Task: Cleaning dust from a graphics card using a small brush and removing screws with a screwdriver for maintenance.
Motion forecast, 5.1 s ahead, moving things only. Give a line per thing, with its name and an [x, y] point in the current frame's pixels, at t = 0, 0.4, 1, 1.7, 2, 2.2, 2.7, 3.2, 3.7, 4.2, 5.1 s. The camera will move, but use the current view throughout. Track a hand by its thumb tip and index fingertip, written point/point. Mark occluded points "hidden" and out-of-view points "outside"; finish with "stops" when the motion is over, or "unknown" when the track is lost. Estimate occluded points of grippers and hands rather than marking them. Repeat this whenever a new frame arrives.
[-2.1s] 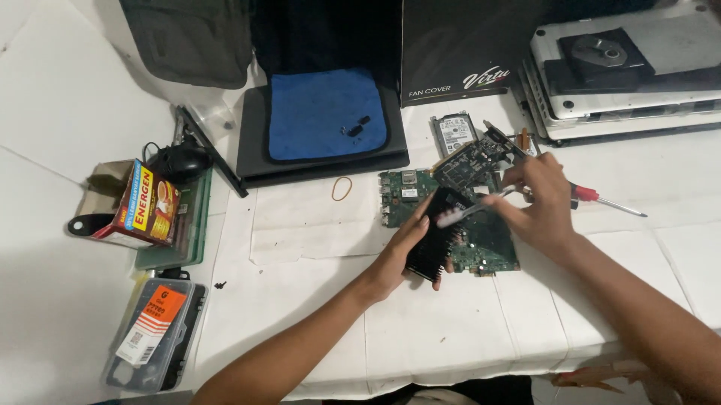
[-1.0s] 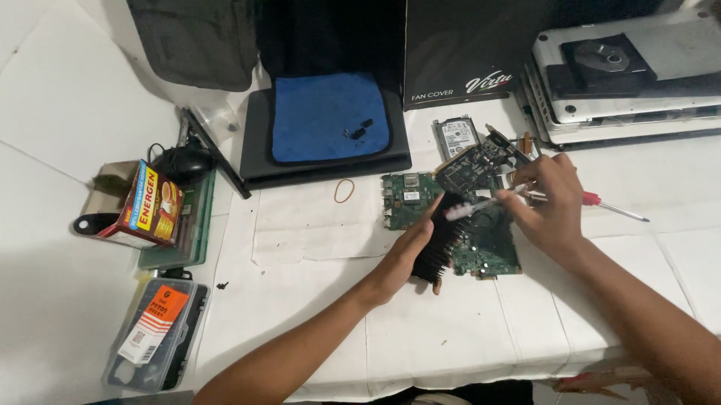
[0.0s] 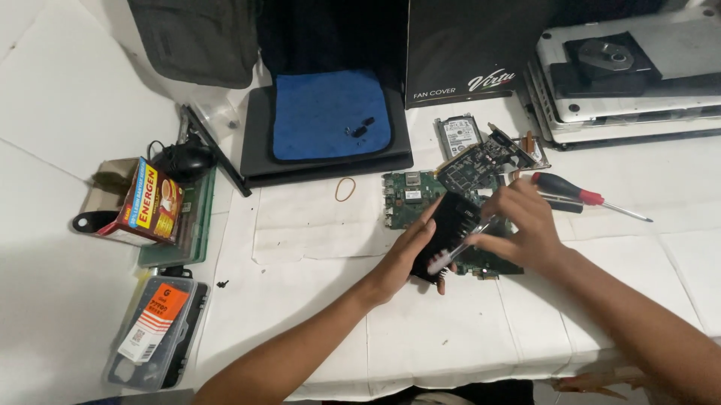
clear-handled toothbrush: [470, 239] [474, 232] [471, 235] [471, 237] [471, 236] [483, 219] [471, 237] [488, 208] [487, 205] [474, 228] [499, 192]
right hand: [464, 239]/[485, 222] [468, 236]/[490, 216] [467, 237]/[489, 218] [465, 236]/[486, 219] [468, 234]/[487, 218] [479, 216]/[500, 202] [464, 234]/[487, 218] [488, 202]/[510, 191] [489, 196]/[512, 185] [469, 226]/[491, 208] [501, 182]/[521, 178]

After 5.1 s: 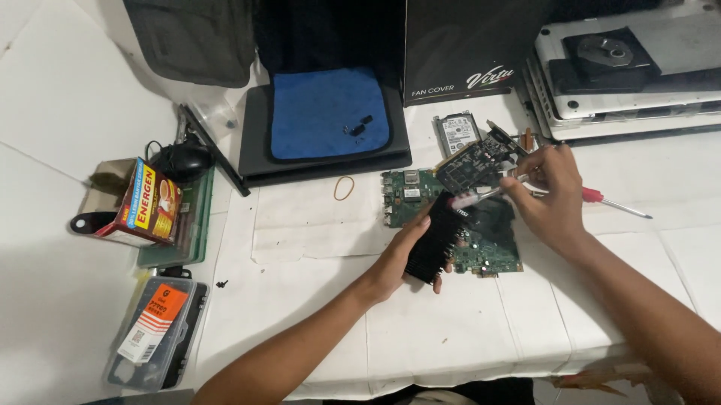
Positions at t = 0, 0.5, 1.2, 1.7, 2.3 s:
black finned heatsink: [437, 236] [438, 240] [440, 251] [438, 239] [433, 238]
clear-handled toothbrush: [498, 189] [486, 207] [486, 203] [505, 184] [497, 194]
left hand: [429, 219]/[451, 199] [433, 223]/[455, 204] [442, 229]/[460, 212] [427, 218]/[455, 203] [423, 219]/[450, 204]
right hand: [501, 180]/[521, 175] [488, 196]/[509, 185] [489, 194]/[508, 185] [513, 167]/[523, 169] [500, 182]/[512, 181]

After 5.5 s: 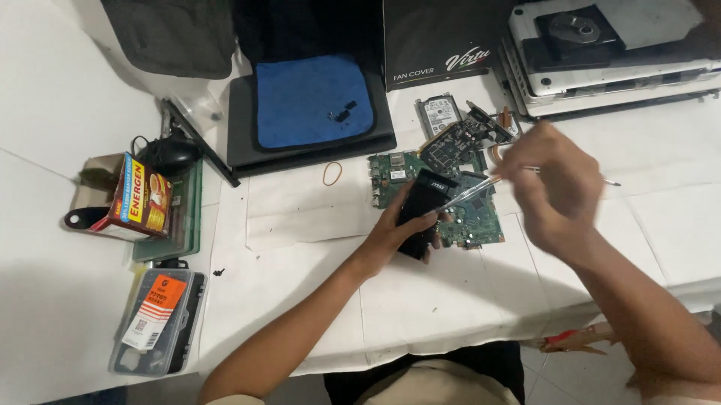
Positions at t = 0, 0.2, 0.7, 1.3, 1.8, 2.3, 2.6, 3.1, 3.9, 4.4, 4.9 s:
black finned heatsink: [424, 209] [414, 204] [407, 204] [420, 217] [424, 230] stops
clear-handled toothbrush: [478, 187] [464, 182] [470, 167] [466, 201] [464, 210] [471, 172] [466, 190] [473, 205] [468, 203] [470, 212] [467, 216]
left hand: [435, 217]/[434, 179] [424, 211]/[421, 174] [398, 187]/[412, 171] [444, 247]/[431, 189] [442, 255]/[438, 216] [443, 254]/[439, 216] [443, 253]/[441, 213] [445, 255]/[442, 219] [448, 257]/[447, 214] stops
right hand: [519, 175]/[508, 178] [449, 193]/[459, 155] [467, 177]/[480, 162] [472, 207]/[469, 191] [468, 207]/[474, 192] [466, 178]/[478, 174] [469, 199]/[477, 185] [475, 202]/[479, 189] [471, 206]/[476, 191] [471, 219]/[476, 199] [465, 223]/[472, 204]

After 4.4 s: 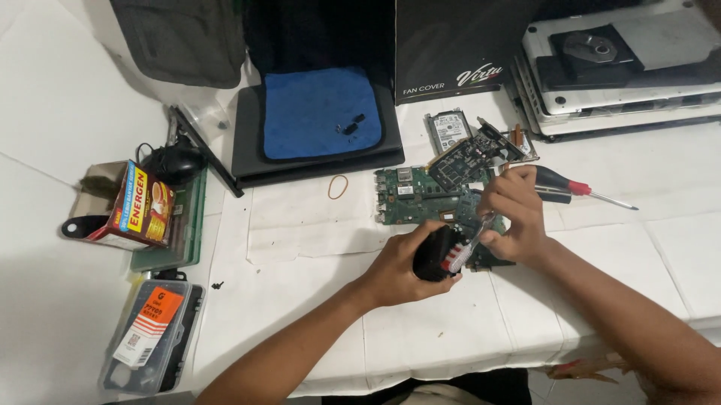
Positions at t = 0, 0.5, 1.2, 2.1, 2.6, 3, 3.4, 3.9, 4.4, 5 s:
clear-handled toothbrush: [478, 236] [474, 241] [471, 238] [473, 224] [472, 224] [471, 224] [471, 224] [474, 212] [469, 241] [469, 235]
right hand: [479, 244]/[484, 222] [472, 249]/[481, 227] [467, 245]/[478, 227] [471, 225]/[479, 217] [468, 222]/[478, 217] [467, 222]/[477, 217] [466, 221]/[478, 217] [474, 212]/[482, 206] [465, 246]/[475, 228] [465, 239]/[475, 223]

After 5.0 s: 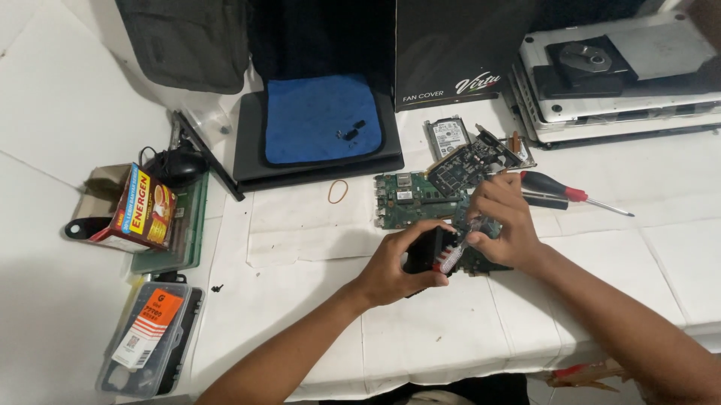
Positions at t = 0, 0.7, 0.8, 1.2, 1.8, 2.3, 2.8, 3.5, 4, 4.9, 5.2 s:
clear-handled toothbrush: [466, 239] [463, 237] [462, 243] [462, 239] [471, 210] [469, 231] [466, 246] [465, 244] [472, 211] [464, 244] [468, 243]
left hand: [449, 284]/[448, 230] [444, 280]/[449, 237] [443, 281]/[450, 238] [445, 287]/[449, 241] [447, 300]/[449, 246] [451, 305]/[450, 247] [460, 293]/[441, 241] [444, 265]/[431, 225] [444, 268]/[430, 230] stops
right hand: [463, 243]/[473, 227] [457, 240]/[470, 226] [455, 246]/[468, 229] [459, 240]/[471, 227] [468, 212]/[479, 209] [467, 233]/[478, 220] [467, 240]/[472, 228] [468, 235]/[474, 227] [478, 202]/[483, 206] [464, 233]/[472, 227] [471, 233]/[476, 223]

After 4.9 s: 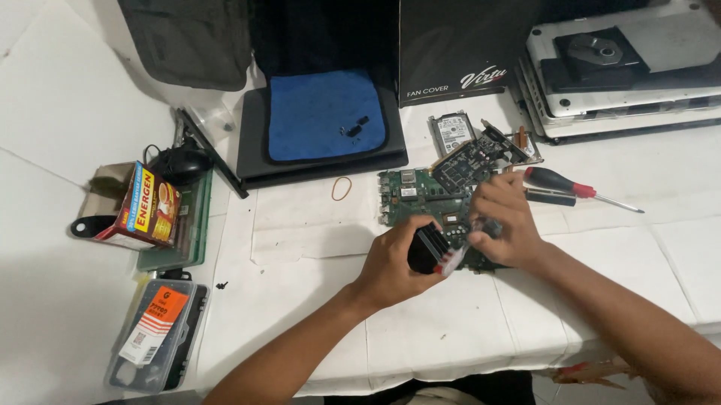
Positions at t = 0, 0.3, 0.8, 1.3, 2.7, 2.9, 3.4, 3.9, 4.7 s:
black finned heatsink: [427, 249] [428, 250] [434, 256] [434, 253] [438, 259] [436, 258] [433, 253] stops
clear-handled toothbrush: [469, 242] [473, 241] [471, 218] [476, 218] [479, 229] [474, 215] [475, 225] stops
left hand: [450, 267]/[436, 229] [450, 268]/[437, 230] [451, 271]/[442, 227] [452, 271]/[444, 206] [454, 276]/[452, 206] [454, 273]/[450, 204] [454, 272]/[445, 202] [457, 268]/[443, 195] [451, 267]/[439, 220]
right hand: [469, 231]/[477, 225] [476, 231]/[481, 221] [471, 222]/[480, 214] [475, 214]/[482, 210] [482, 220]/[484, 217] [477, 212]/[479, 211] [480, 208]/[482, 215] [476, 206]/[479, 216] [474, 205]/[479, 216]

